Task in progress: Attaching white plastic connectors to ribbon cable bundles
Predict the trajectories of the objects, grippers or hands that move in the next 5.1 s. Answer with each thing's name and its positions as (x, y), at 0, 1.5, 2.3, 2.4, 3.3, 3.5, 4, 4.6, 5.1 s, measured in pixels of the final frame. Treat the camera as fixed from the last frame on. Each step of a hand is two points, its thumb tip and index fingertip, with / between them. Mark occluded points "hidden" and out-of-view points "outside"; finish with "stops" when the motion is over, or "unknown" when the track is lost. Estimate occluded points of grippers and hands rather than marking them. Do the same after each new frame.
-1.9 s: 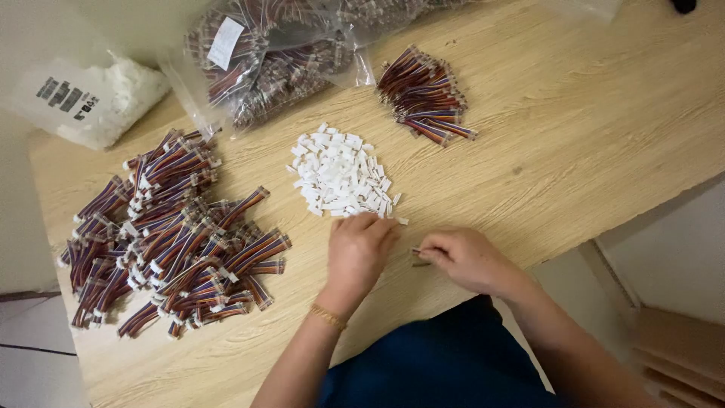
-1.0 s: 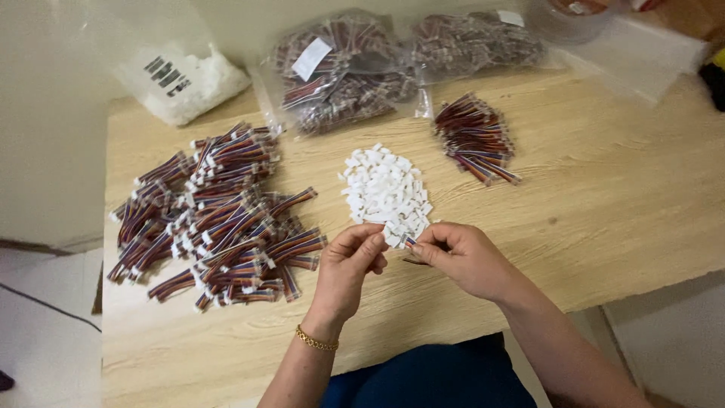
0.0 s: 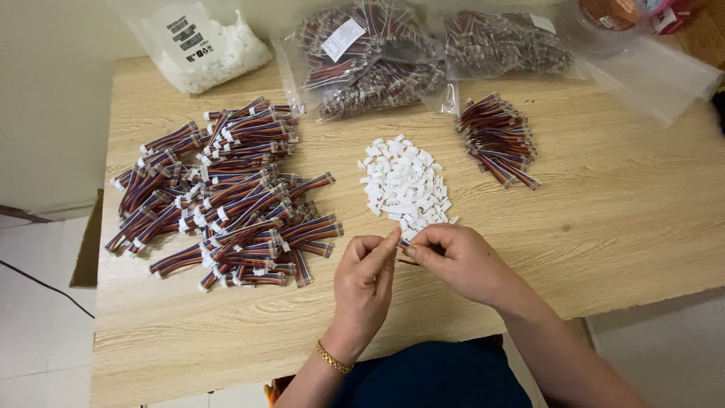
right hand: (408, 250)/(411, 260) (413, 254)/(418, 260) (416, 252)/(420, 262) (415, 254)/(419, 259) (415, 253)/(421, 260) stops

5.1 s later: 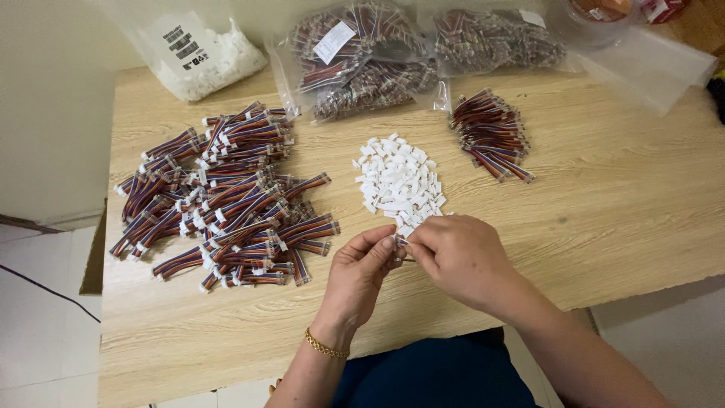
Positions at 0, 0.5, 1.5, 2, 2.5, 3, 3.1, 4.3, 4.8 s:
right hand: (411, 247)/(419, 253) (413, 241)/(418, 250) (410, 241)/(415, 243) (414, 242)/(419, 249) (414, 245)/(419, 251) (411, 240)/(414, 252) (412, 242)/(417, 252) (411, 243)/(409, 253) (409, 238)/(403, 247)

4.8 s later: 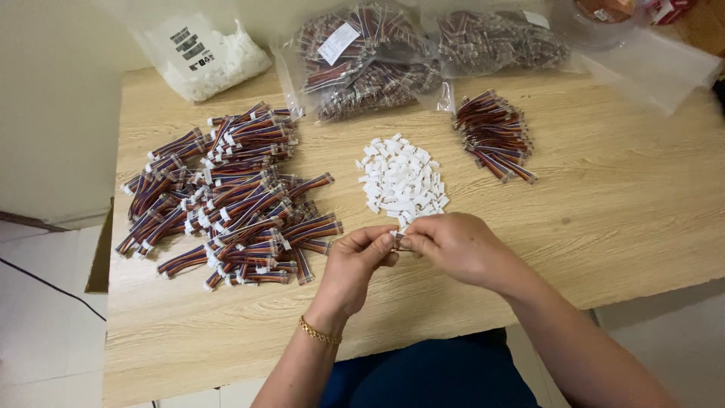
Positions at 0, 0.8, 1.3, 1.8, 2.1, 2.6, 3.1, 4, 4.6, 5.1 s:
multicolored ribbon cable: (401, 240) (416, 228) (405, 230) (402, 230) (402, 232) stops
white plastic connector: (393, 235) (382, 226) (379, 225) (380, 224) (384, 228) (386, 228) (387, 230) (389, 229) (391, 229) (378, 226)
left hand: (391, 237)/(394, 229) (376, 228)/(384, 215) (374, 227)/(382, 216) (376, 227)/(383, 216) (378, 231)/(385, 220) (382, 230)/(387, 218) (384, 233)/(390, 222) (386, 232)/(385, 216) (390, 231)/(390, 217) (373, 226)/(377, 212)
right hand: (411, 238)/(406, 246) (427, 233)/(424, 232) (407, 238)/(406, 235) (407, 237)/(408, 234) (404, 235)/(405, 236) (400, 237)/(403, 238) (401, 234)/(406, 237) (404, 230)/(410, 234) (405, 231)/(409, 235) (410, 229)/(405, 225)

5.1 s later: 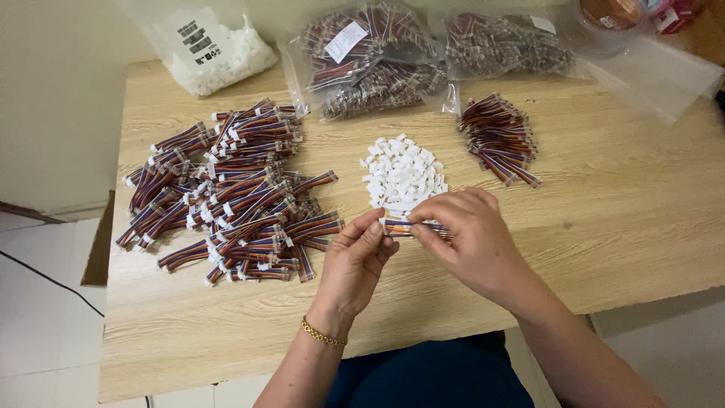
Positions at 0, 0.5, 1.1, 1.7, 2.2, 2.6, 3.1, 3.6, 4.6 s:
multicolored ribbon cable: (412, 229) (415, 220) (414, 220) (412, 212) (410, 220) (412, 224) (408, 230) (404, 231) (403, 233)
white plastic connector: (382, 224) (382, 217) (380, 216) (378, 205) (386, 216) (393, 221) (395, 226) (387, 229) (389, 233)
left hand: (377, 224)/(382, 210) (369, 221)/(382, 211) (382, 226)/(390, 228) (393, 228)/(395, 230) (399, 235)/(402, 231) (394, 234)/(400, 234) (379, 222)/(384, 213) (382, 230)/(389, 220) (383, 233)/(392, 225)
right hand: (415, 227)/(410, 224) (437, 220)/(433, 205) (438, 217)/(434, 205) (435, 211)/(431, 202) (412, 231)/(411, 230) (417, 233)/(422, 238) (411, 240)/(415, 246) (406, 251)/(409, 255) (411, 244)/(417, 247)

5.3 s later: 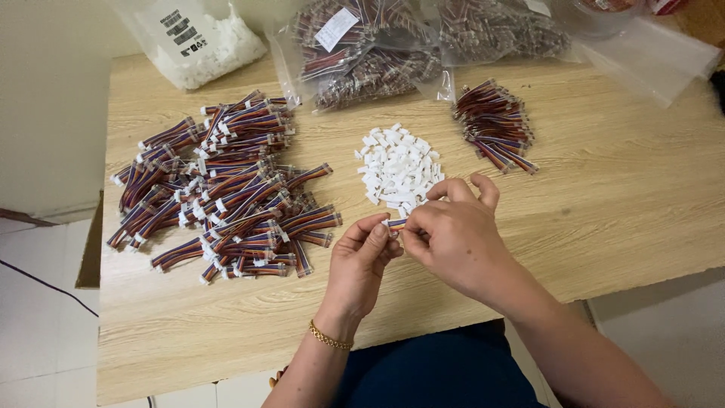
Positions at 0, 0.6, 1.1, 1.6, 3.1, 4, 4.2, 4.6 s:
multicolored ribbon cable: (400, 224) (399, 230) (408, 230) (403, 231) (240, 186) hidden hidden hidden
white plastic connector: (385, 224) (384, 231) (393, 233) (392, 232) (225, 200) hidden hidden hidden
multicolored ribbon cable: hidden hidden hidden hidden (521, 155) (495, 168) (464, 200) (448, 213)
left hand: (381, 227)/(387, 217) (381, 232)/(388, 222) (391, 233)/(395, 224) (391, 235)/(392, 225) (230, 200)/(223, 177) (397, 220)/(392, 195) (452, 214)/(449, 191) (444, 225)/(445, 222)
right hand: (404, 233)/(413, 240) (403, 243)/(411, 247) (416, 238)/(421, 242) (411, 239)/(413, 246) (529, 165)/(545, 150) (529, 160)/(528, 145) (479, 188)/(476, 181) (462, 198)/(457, 187)

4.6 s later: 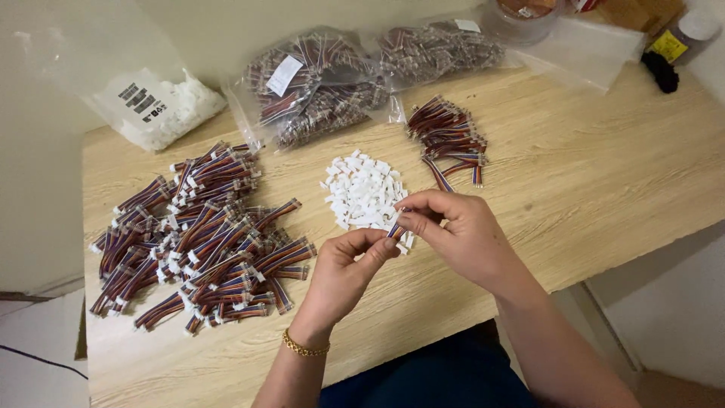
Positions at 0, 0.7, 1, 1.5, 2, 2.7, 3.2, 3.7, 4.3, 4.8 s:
multicolored ribbon cable: (395, 231) (398, 244) (399, 241) (395, 246) (392, 252) (401, 276) (419, 276) (417, 264) (388, 255) (373, 262)
white plastic connector: hidden hidden hidden hidden hidden hidden hidden hidden (361, 241) (360, 257)
left hand: (395, 242)/(398, 240) (394, 246)/(401, 248) (395, 246)/(402, 252) (386, 249)/(391, 250) (374, 256)/(378, 258) (391, 274)/(391, 279) (378, 257)/(374, 251) (354, 231)/(336, 222) (357, 247)/(362, 229) (353, 260)/(359, 244)
right hand: (401, 215)/(396, 206) (401, 224)/(396, 217) (407, 224)/(400, 214) (406, 235)/(399, 226) (405, 241)/(416, 244) (407, 274)/(417, 273) (425, 272)/(424, 281) (420, 263)/(425, 269) (390, 258)/(395, 263) (377, 262)/(384, 272)

